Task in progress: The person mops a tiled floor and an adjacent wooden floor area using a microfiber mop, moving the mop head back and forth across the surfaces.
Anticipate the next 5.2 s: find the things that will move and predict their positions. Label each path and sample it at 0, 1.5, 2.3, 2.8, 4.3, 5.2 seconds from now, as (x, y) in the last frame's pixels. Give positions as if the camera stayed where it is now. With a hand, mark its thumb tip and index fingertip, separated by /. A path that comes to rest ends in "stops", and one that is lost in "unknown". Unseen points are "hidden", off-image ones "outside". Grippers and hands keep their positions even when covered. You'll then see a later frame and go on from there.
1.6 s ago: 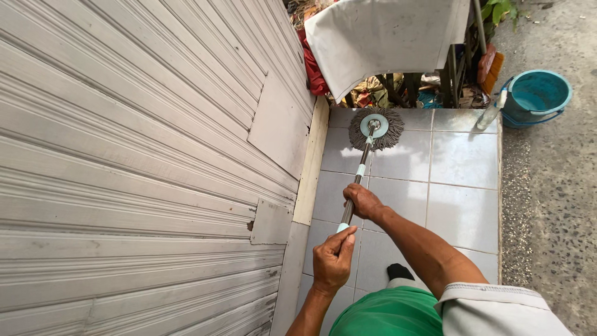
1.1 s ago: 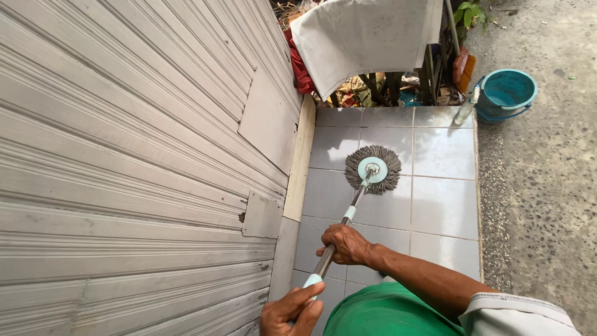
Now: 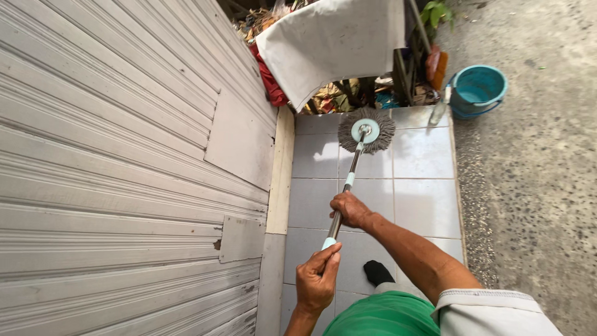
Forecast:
spin mop with grey head and metal handle: (350, 178) (374, 183) (358, 206) (373, 195) (416, 172) (359, 288)
left hand: (337, 256)/(339, 244) (366, 262)/(369, 251) (351, 293)/(354, 276) (374, 264)/(378, 254) (434, 267)/(435, 254) outside
right hand: (332, 213)/(339, 213) (348, 215)/(359, 215) (329, 232)/(342, 232) (346, 217)/(356, 217) (389, 206)/(397, 206) (330, 303)/(342, 301)

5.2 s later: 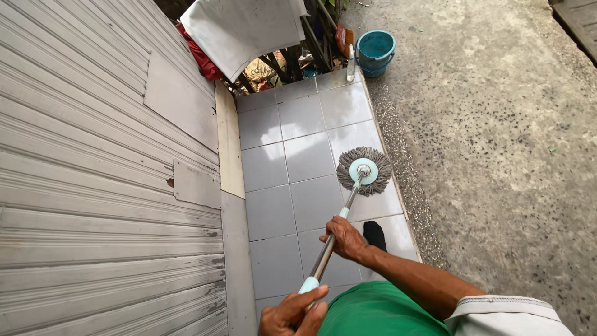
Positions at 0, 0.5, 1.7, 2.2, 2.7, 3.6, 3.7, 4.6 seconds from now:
spin mop with grey head and metal handle: (344, 213) (343, 198) (353, 155) (336, 193) (344, 135) (324, 170) (317, 185) (327, 155)
left hand: (318, 306)/(319, 288) (328, 278)/(327, 265) (344, 226)/(341, 213) (334, 282)/(333, 271) (345, 196)/(345, 186) (322, 238)/(321, 227) (317, 259)/(314, 247) (344, 216)/(342, 207)
right hand: (322, 237)/(332, 235) (322, 221)/(330, 220) (336, 189)/(340, 181) (319, 226)/(324, 221) (334, 169)/(338, 170) (318, 201)/(319, 191) (311, 214)/(312, 203) (326, 186)/(326, 178)

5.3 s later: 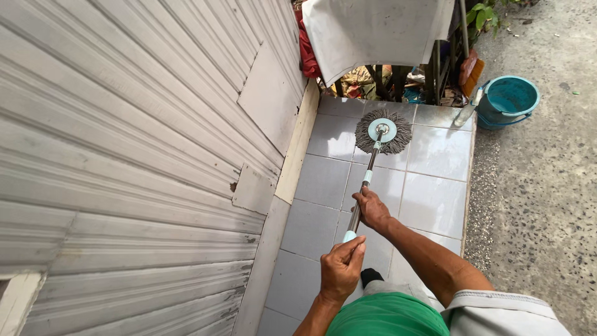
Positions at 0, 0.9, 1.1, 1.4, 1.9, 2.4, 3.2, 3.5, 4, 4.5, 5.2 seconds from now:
spin mop with grey head and metal handle: (368, 176) (299, 268) (315, 226) (339, 162) (326, 186) (267, 292) (305, 159) (295, 148) (266, 256) outside (270, 277)
left hand: (363, 246)/(363, 237) outside (306, 325)/(304, 314) (345, 224)/(344, 218) (324, 258)/(323, 248) outside (312, 232)/(310, 225) (302, 213)/(300, 206) outside outside outside
right hand: (354, 208)/(355, 196) (284, 304)/(290, 301) (304, 258)/(312, 256) (334, 196)/(337, 193) (322, 220)/(324, 213) (257, 331)/(266, 325) (312, 195)/(317, 196) (307, 186)/(305, 180) (278, 285)/(278, 278) outside (274, 306)/(278, 300)

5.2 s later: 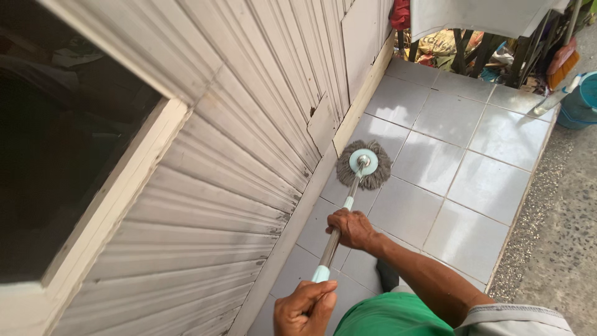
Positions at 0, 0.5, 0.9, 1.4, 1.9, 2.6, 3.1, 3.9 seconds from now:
spin mop with grey head and metal handle: (349, 203) (380, 172) (367, 195) (322, 243) (367, 208) (334, 219) (344, 238) (411, 175)
left hand: (331, 295)/(332, 284) (375, 259)/(375, 250) (337, 273)/(339, 263) outside/(281, 331) (328, 285)/(332, 276) (278, 294)/(283, 285) (289, 324)/(296, 320) (379, 246)/(383, 239)
right hand: (329, 231)/(335, 228) (364, 206)/(366, 202) (339, 221)/(347, 218) (292, 258)/(305, 260) (335, 224)/(344, 225) (304, 236)/(313, 235) (303, 254)/(320, 260) (368, 199)/(379, 204)

